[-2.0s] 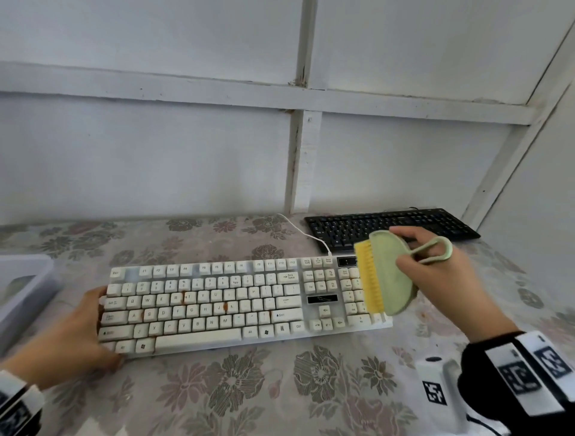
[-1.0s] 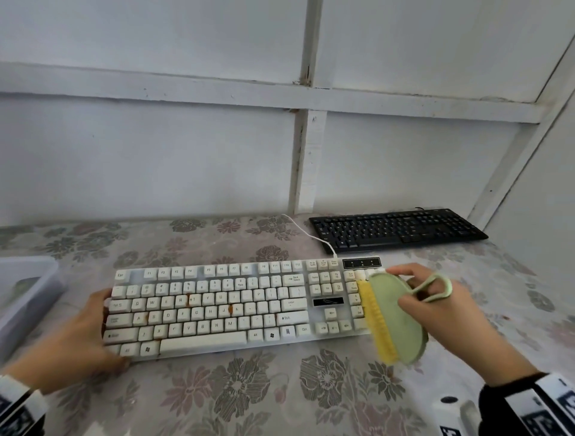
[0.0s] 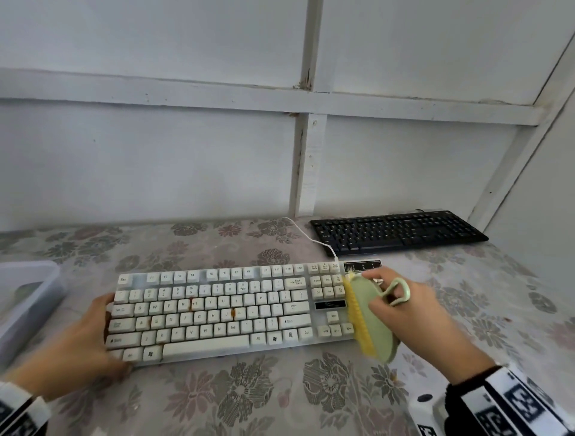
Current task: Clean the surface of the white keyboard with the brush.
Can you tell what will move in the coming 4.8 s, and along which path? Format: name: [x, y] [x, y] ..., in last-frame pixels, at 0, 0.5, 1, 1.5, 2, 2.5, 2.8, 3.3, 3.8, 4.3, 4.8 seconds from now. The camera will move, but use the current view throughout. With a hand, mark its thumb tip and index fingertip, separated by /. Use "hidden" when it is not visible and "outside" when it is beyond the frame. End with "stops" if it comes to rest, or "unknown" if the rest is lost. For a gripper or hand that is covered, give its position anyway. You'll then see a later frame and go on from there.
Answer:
green hand brush with yellow bristles: [371, 316] [368, 310] [364, 298] [369, 275] [363, 320] [360, 323] [353, 284] [353, 284] [346, 328] [349, 334] [346, 336]
right hand: [373, 299]/[357, 283] [373, 295]/[358, 281] [367, 281]/[352, 266] [379, 258]/[364, 235] [367, 292]/[351, 277] [365, 302]/[348, 285] [364, 268]/[349, 246] [363, 266]/[346, 242] [351, 305]/[334, 285] [353, 308]/[337, 290] [353, 316]/[336, 298]

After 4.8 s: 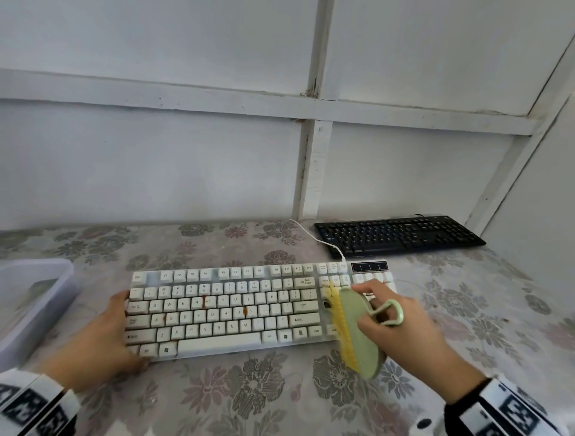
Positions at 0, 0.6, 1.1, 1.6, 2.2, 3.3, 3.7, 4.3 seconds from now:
green hand brush with yellow bristles: [356, 332] [339, 312] [336, 306] [337, 314] [318, 293] [317, 283] [324, 324] [315, 331]
right hand: [362, 313]/[346, 296] [340, 298]/[325, 280] [340, 292]/[326, 275] [341, 300]/[327, 281] [323, 274]/[311, 257] [324, 266]/[312, 248] [324, 293]/[311, 277] [317, 302]/[304, 286]

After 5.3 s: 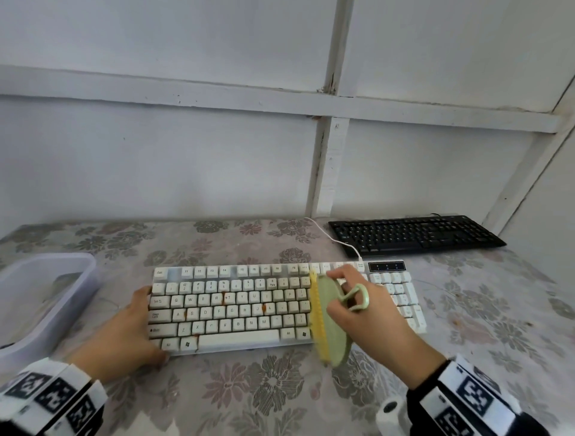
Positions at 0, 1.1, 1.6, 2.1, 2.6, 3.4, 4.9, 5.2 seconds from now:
green hand brush with yellow bristles: [331, 319] [333, 314] [320, 341] [312, 322] [323, 286] [311, 319] [281, 284] [287, 337]
right hand: [333, 301]/[321, 282] [336, 287]/[323, 269] [321, 312]/[308, 298] [316, 303]/[307, 289] [331, 269]/[318, 243] [313, 288]/[301, 276] [286, 266]/[274, 249] [289, 305]/[277, 289]

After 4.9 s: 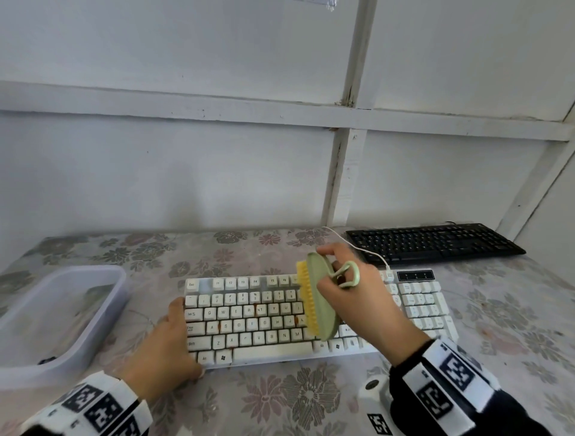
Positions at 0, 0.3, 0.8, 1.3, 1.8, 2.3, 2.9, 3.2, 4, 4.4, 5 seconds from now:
green hand brush with yellow bristles: [319, 296] [329, 349] [322, 333] [320, 328] [302, 295] [305, 312] [303, 302] [306, 357] [291, 343] [291, 345] [288, 358]
right hand: [323, 277]/[311, 260] [328, 317]/[316, 300] [325, 310]/[313, 293] [325, 309]/[312, 291] [309, 277]/[297, 256] [314, 289]/[300, 269] [313, 282]/[301, 262] [312, 328]/[297, 311] [295, 307]/[282, 290] [294, 312]/[282, 297] [291, 317]/[279, 301]

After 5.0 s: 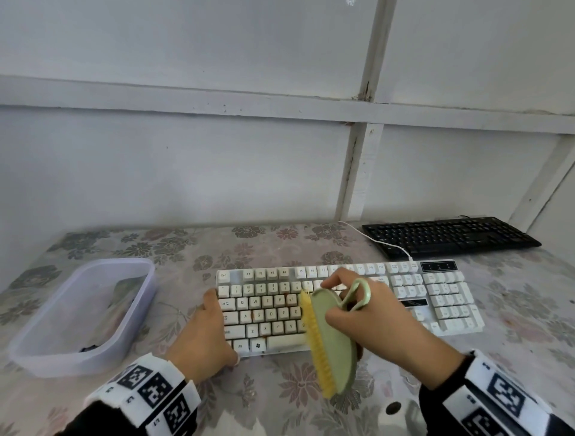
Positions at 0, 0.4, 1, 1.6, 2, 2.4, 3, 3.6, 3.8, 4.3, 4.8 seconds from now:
green hand brush with yellow bristles: [330, 343] [313, 303] [314, 305] [312, 313] [312, 291] [310, 337] [303, 346] [300, 346] [305, 338] [287, 332] [288, 317]
right hand: [329, 303]/[317, 288] [312, 283]/[302, 265] [316, 287]/[306, 267] [315, 295]/[306, 277] [319, 269]/[309, 247] [309, 305]/[298, 289] [307, 317]/[295, 301] [304, 321]/[294, 305] [307, 304]/[295, 284] [289, 308]/[281, 291] [291, 292]/[283, 277]

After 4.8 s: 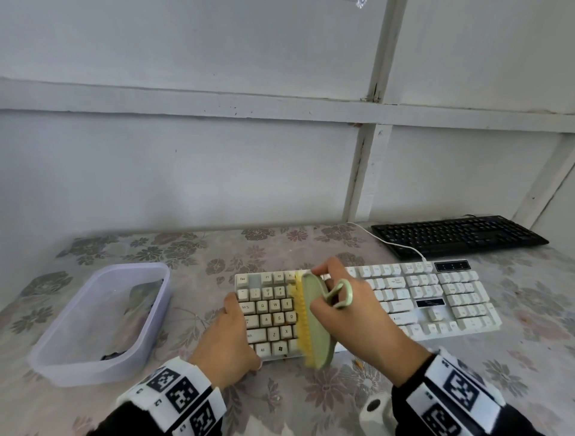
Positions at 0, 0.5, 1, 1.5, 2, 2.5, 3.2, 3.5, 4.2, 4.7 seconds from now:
green hand brush with yellow bristles: [314, 320] [311, 316] [304, 289] [313, 319] [313, 331] [314, 338] [301, 320] [291, 317] [287, 334] [274, 308]
right hand: [315, 295]/[307, 279] [313, 290]/[305, 275] [310, 270]/[300, 249] [314, 286]/[303, 269] [313, 294]/[304, 278] [314, 301]/[305, 283] [306, 288]/[294, 272] [293, 296]/[284, 279] [289, 309]/[282, 294] [274, 284]/[265, 265]

